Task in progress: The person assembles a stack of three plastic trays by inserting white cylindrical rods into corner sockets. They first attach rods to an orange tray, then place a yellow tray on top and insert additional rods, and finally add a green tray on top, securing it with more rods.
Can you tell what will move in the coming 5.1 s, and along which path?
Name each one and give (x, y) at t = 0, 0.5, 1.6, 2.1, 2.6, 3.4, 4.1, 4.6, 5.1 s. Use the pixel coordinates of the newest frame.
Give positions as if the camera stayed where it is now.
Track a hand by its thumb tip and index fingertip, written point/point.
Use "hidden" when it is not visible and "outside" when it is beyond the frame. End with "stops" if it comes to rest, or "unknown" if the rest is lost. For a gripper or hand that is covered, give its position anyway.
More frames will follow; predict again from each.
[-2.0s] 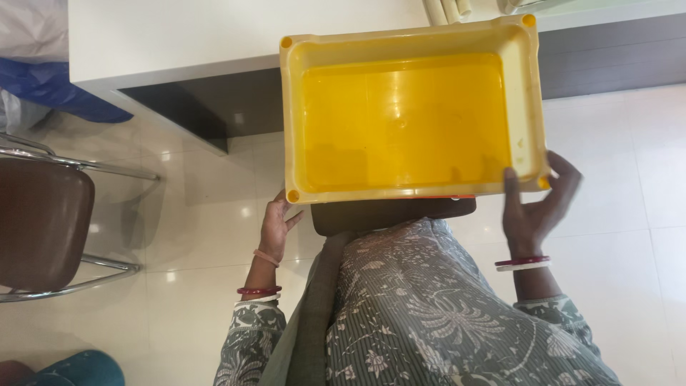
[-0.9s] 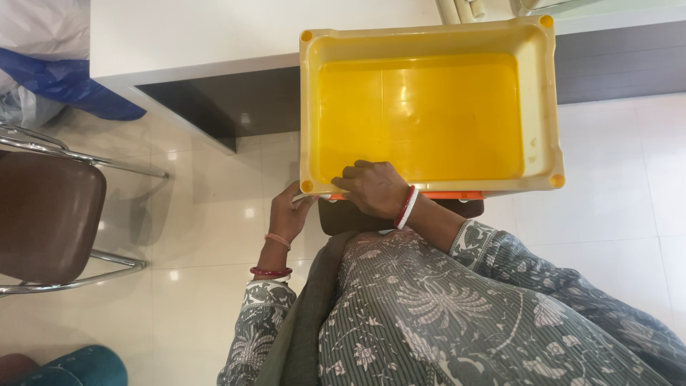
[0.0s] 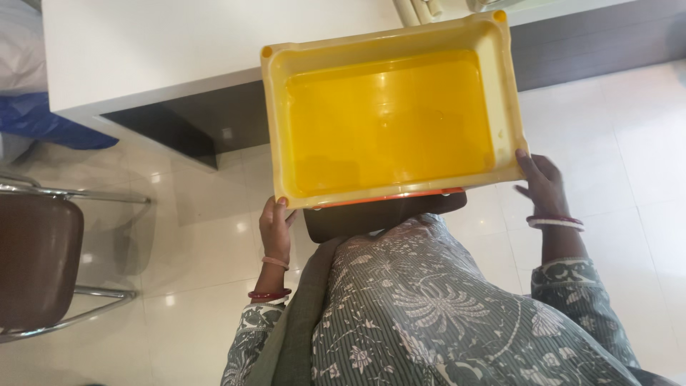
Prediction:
yellow plastic tray: (392, 115) (386, 114) (402, 138) (394, 150) (418, 136) (412, 137) (408, 139) (402, 126) (372, 104)
left hand: (280, 200)/(288, 193) (273, 201)/(283, 193) (323, 91)/(299, 58) (469, 67)/(482, 46) (475, 70)/(490, 50) (471, 73)/(485, 57) (469, 72)/(482, 55) (371, 44)/(372, 19) (297, 108)/(291, 89)
right hand: (518, 154)/(527, 153) (511, 155)/(504, 159) (486, 69)/(481, 55) (465, 85)/(466, 65) (467, 85)/(468, 71) (466, 86)/(474, 69) (461, 92)/(468, 76) (524, 50)/(525, 39) (284, 68)/(285, 42)

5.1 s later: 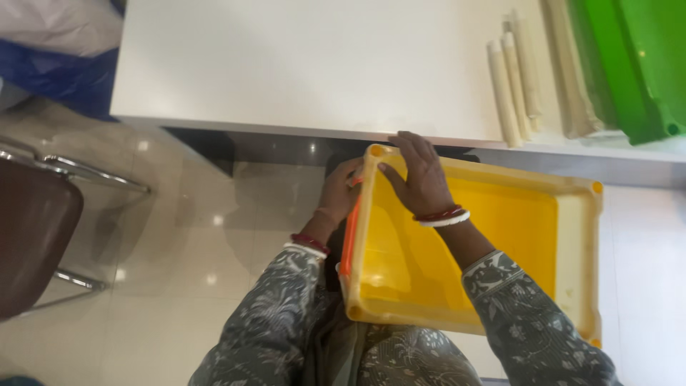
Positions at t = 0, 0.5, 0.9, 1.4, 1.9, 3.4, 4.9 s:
yellow plastic tray: (474, 252) (473, 255) (464, 236) (457, 223) (454, 215) (468, 208) (452, 233)
left hand: (362, 184)/(363, 163) (387, 167)/(391, 155) (415, 161)/(413, 162) (404, 169)/(394, 161) (415, 168)/(406, 165) (367, 270)/(370, 255) (364, 263)/(357, 244)
right hand: (382, 168)/(392, 142) (388, 154)/(402, 151) (393, 156)/(406, 154) (393, 154)/(408, 153) (395, 152)/(411, 151) (365, 262)/(375, 240) (362, 281)/(369, 261)

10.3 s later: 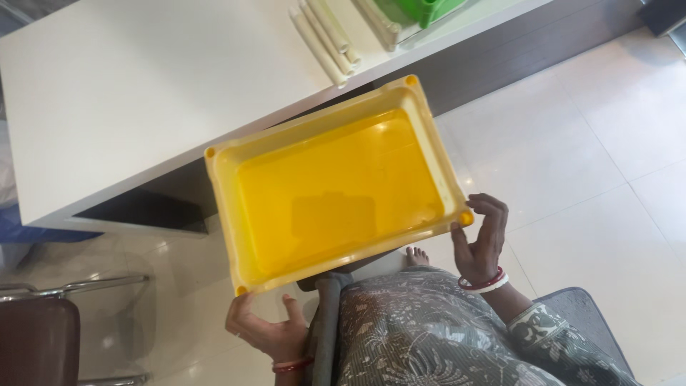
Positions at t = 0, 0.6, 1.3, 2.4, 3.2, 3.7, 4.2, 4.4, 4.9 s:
yellow plastic tray: (332, 188) (400, 157) (457, 146) (383, 162) (319, 168) (295, 186) (294, 167) (311, 164) (311, 164)
white cylindrical rod: (328, 24) (328, 24) (328, 24) (328, 24) (328, 24) (328, 24) (328, 24) (328, 24) outside
left hand: (284, 290)/(255, 287) (455, 228)/(458, 198) (448, 225)/(452, 197) (442, 228)/(437, 211) (333, 253)/(317, 240) (242, 242)/(215, 212) (255, 229)/(214, 203) (291, 209)/(258, 181) (352, 209)/(324, 179)
right hand: (452, 220)/(463, 200) (442, 234)/(436, 217) (441, 228)/(436, 210) (443, 228)/(438, 212) (437, 205)/(450, 186) (422, 195)/(445, 165) (376, 106)/(385, 83) (335, 73)/(347, 56) (341, 19)/(348, 3)

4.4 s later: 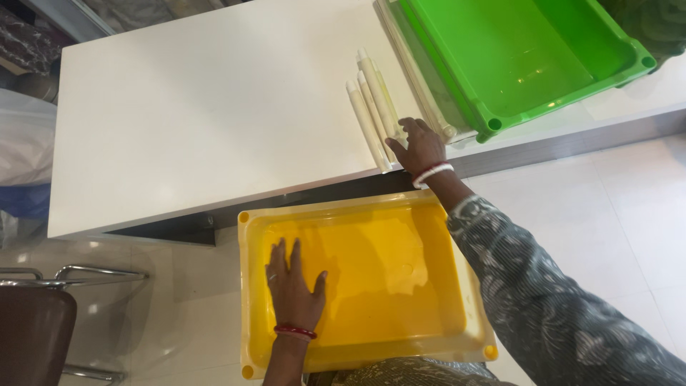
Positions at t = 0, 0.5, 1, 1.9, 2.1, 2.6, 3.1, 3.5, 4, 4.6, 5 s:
white cylindrical rod: (381, 94) (392, 74) (507, 202) (501, 145) (499, 146) (497, 149) (489, 148) (480, 147) (482, 148) (489, 171) (489, 171)
left hand: (322, 273)/(295, 240) (386, 293)/(363, 256) (489, 210)/(489, 192) (492, 159)/(494, 135) (495, 153)/(496, 132) (491, 160)/(488, 143) (487, 153)/(486, 127) (494, 155)/(484, 132) (494, 153)/(485, 144) (414, 238)/(403, 216) (391, 284)/(379, 255)
right hand: (389, 140)/(403, 124) (409, 99)/(419, 85) (510, 211)/(523, 192) (507, 148)/(529, 105) (506, 149)/(516, 112) (504, 147)/(515, 115) (484, 143)/(498, 126) (484, 139)/(494, 123) (482, 144)/(495, 125) (394, 138)/(400, 122) (401, 125)/(414, 120)

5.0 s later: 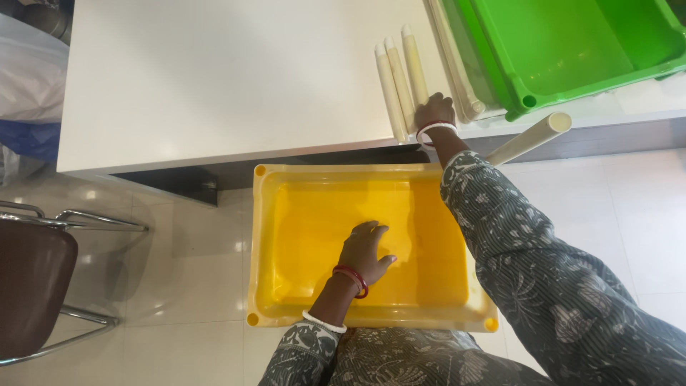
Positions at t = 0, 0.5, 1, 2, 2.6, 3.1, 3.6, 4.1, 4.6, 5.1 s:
white cylindrical rod: (416, 71) (413, 189) (506, 328) outside outside outside outside outside stops
left hand: (392, 257)/(383, 227) (416, 199)/(425, 166) (487, 272)/(503, 249) (522, 376)/(536, 353) (520, 383)/(539, 361) (517, 377)/(538, 354) (509, 376)/(526, 353) (516, 382)/(522, 350) (509, 381)/(535, 340) outside/(530, 355)
right hand: (422, 102)/(435, 98) (440, 209)/(439, 197) (488, 289)/(508, 265) outside/(565, 377) outside/(565, 383) outside/(559, 378) outside/(546, 377) outside/(544, 373) outside/(545, 348) outside/(541, 359)

